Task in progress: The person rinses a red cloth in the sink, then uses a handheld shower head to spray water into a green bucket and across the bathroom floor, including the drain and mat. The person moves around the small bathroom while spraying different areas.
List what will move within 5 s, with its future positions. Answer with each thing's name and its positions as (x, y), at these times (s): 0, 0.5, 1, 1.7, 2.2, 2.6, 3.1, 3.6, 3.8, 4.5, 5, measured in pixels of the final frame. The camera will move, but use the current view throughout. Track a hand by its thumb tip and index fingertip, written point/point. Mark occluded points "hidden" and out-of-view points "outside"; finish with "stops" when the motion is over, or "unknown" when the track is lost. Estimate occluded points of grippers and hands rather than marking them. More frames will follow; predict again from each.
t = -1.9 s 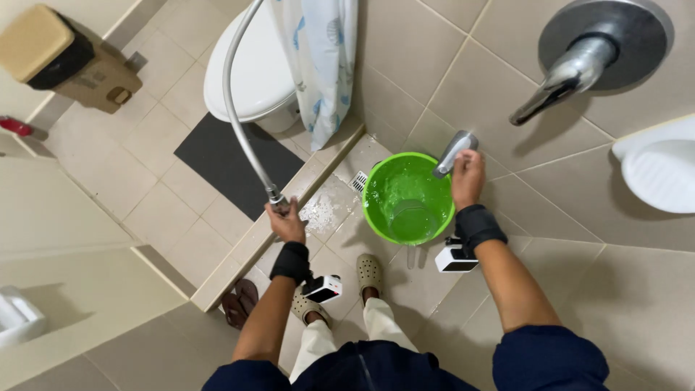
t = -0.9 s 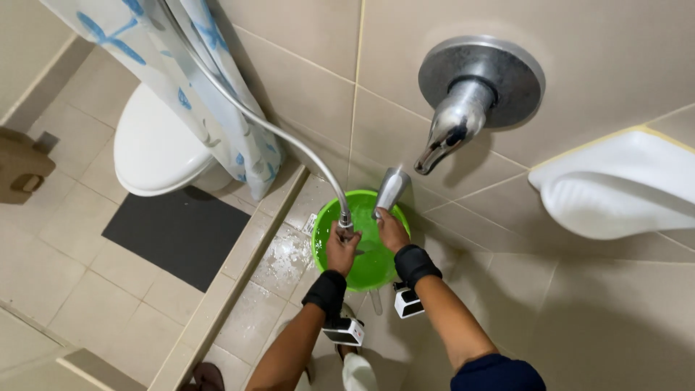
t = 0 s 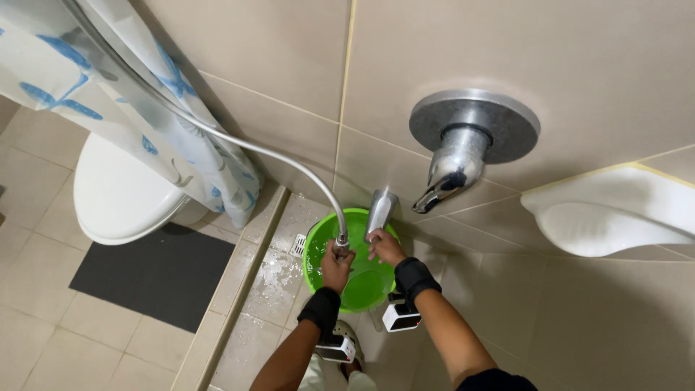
chrome handheld shower head with hose: (342, 254) (345, 257) (342, 252) (336, 252) (328, 249) (325, 246) (321, 247) (319, 247) (317, 247) (312, 250) (310, 250)
chrome shower faucet lever: (448, 176) (448, 176) (448, 176) (440, 175) (441, 176) (438, 175) (437, 174) (435, 172) (436, 170) (433, 159) (429, 156)
left hand: (355, 252)/(345, 248) (356, 255)/(347, 248) (355, 252)/(346, 244) (352, 249)/(342, 244) (341, 245)/(332, 239) (338, 244)/(329, 237) (336, 243)/(326, 236) (333, 243)/(325, 236) (332, 244)/(323, 238) (326, 246)/(318, 242) (325, 247)/(316, 244)
right hand: (373, 237)/(367, 237) (376, 246)/(371, 239) (391, 241)/(395, 219) (420, 207)/(410, 202) (419, 208)/(412, 205) (417, 209)/(410, 205) (416, 210)/(409, 208) (414, 209)/(409, 208) (414, 209)/(410, 205) (411, 196)/(410, 196) (408, 195)/(406, 195)

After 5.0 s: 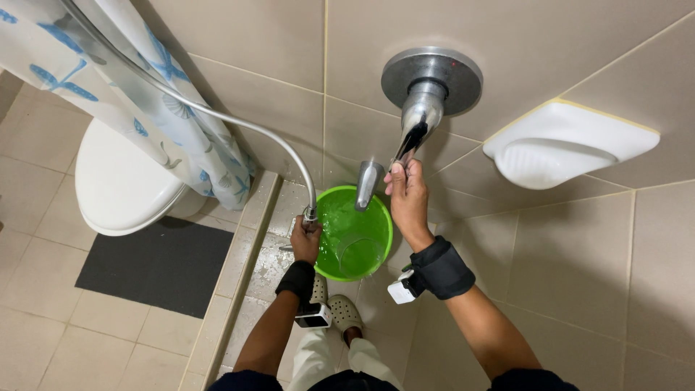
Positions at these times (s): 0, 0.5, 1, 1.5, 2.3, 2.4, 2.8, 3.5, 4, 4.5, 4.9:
chrome handheld shower head with hose: (306, 230) (306, 229) (306, 231) (305, 233) (306, 235) (306, 235) (305, 238) (289, 288) (233, 366) outside (137, 381)
chrome shower faucet lever: (416, 128) (418, 128) (421, 126) (421, 120) (412, 120) (411, 120) (416, 114) (458, 48) hidden hidden hidden
left hand: (320, 227)/(312, 224) (320, 225)/(312, 221) (319, 227)/(312, 222) (319, 228)/(311, 224) (321, 230)/(312, 225) (321, 230)/(312, 226) (319, 231)/(310, 225) (300, 270)/(291, 270) (233, 346)/(228, 346) (145, 386)/(143, 386) (130, 355)/(118, 358)
right hand: (395, 167)/(393, 168) (399, 167)/(398, 164) (401, 164)/(399, 161) (402, 159)/(402, 156) (393, 160)/(393, 157) (393, 161)/(392, 159) (388, 166)/(391, 162) (304, 271)/(307, 271) (226, 350)/(237, 346) outside/(158, 382) (124, 353)/(137, 355)

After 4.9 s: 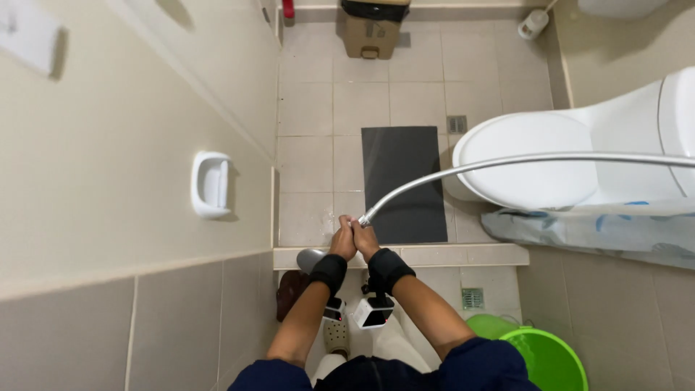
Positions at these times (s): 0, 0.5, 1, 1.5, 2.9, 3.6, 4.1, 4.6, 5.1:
chrome handheld shower head with hose: (331, 245) (359, 179) (385, 107) (422, 44) (491, 1) outside (454, 5) (451, 11) (449, 5)
left hand: (358, 232)/(349, 220) (392, 168)/(383, 155) (410, 100)/(406, 88) (450, 31)/(444, 18) (501, 15)/outside outside (472, 3)/outside (474, 14)/(475, 13) outside
right hand: (352, 221)/(346, 226) (388, 150)/(379, 158) (409, 78)/(402, 94) (445, 18)/(446, 35) outside outside outside outside outside

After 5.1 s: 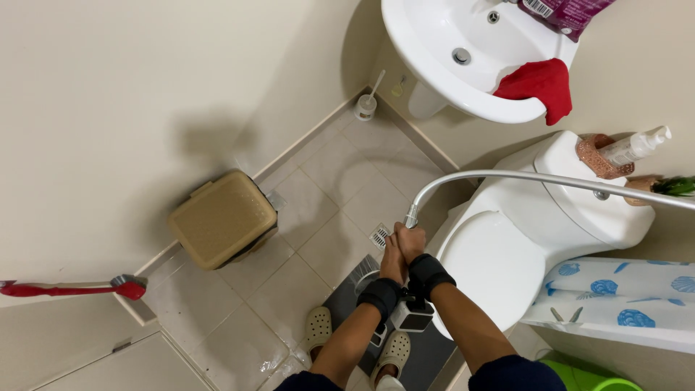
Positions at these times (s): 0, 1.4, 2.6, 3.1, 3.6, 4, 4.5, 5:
chrome handheld shower head with hose: (387, 262) (378, 235) (357, 244) stops
left hand: (407, 242)/(399, 238) (397, 241)/(401, 216) (376, 253)/(385, 228) (379, 252)/(390, 227) (379, 253)/(392, 228) stops
right hand: (398, 224)/(400, 231) (405, 205)/(402, 213) (393, 218)/(388, 224) (398, 221)/(392, 226) (398, 221)/(391, 227) stops

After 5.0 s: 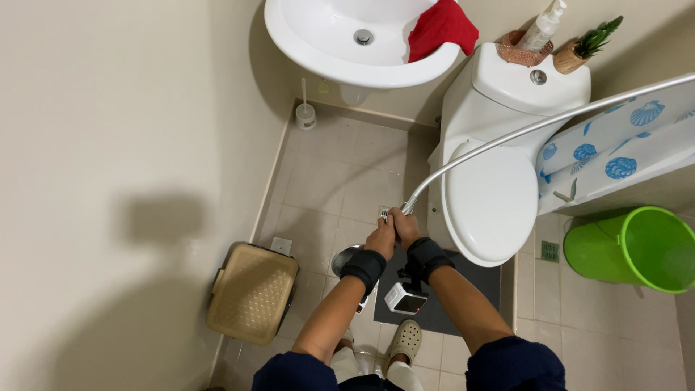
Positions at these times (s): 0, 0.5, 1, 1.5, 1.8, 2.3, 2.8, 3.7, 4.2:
chrome handheld shower head with hose: (368, 247) (369, 247) (370, 246) (371, 246) (373, 249) (372, 248) (396, 257) (366, 244) (365, 237)
left hand: (391, 241)/(390, 217) (393, 245)/(392, 217) (395, 246)/(395, 220) (396, 249)/(398, 221) (400, 248)/(398, 220) (397, 250)/(399, 224) (404, 259)/(401, 235) (386, 239)/(389, 222) (384, 237)/(386, 224)
right hand: (392, 209)/(389, 215) (394, 211)/(391, 217) (398, 211)/(395, 219) (401, 214)/(397, 221) (402, 215)/(398, 224) (402, 218)/(399, 224) (405, 224)/(407, 230) (398, 213)/(394, 221) (397, 204)/(397, 215)

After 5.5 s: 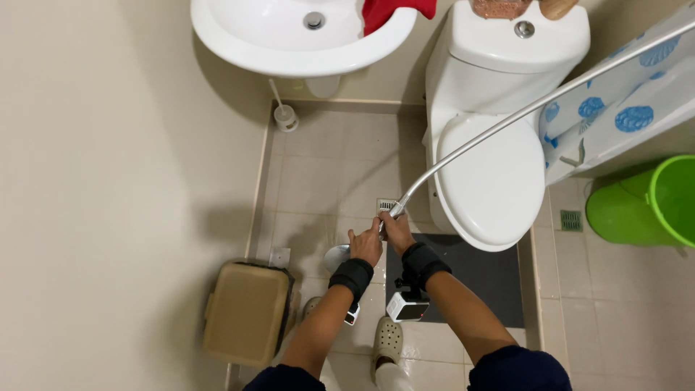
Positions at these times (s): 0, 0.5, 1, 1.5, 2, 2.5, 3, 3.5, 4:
chrome handheld shower head with hose: (356, 247) (343, 247) (341, 254) (349, 260) (351, 256) stops
left hand: (376, 240)/(377, 217) (364, 245)/(365, 222) (363, 253)/(365, 229) (371, 264)/(374, 238) (372, 259)/(378, 238) (376, 260)/(382, 238) stops
right hand: (381, 212)/(385, 215) (369, 218)/(381, 217) (367, 220)/(370, 224) (380, 232)/(391, 237) (383, 231)/(392, 235) (388, 232)/(398, 237) stops

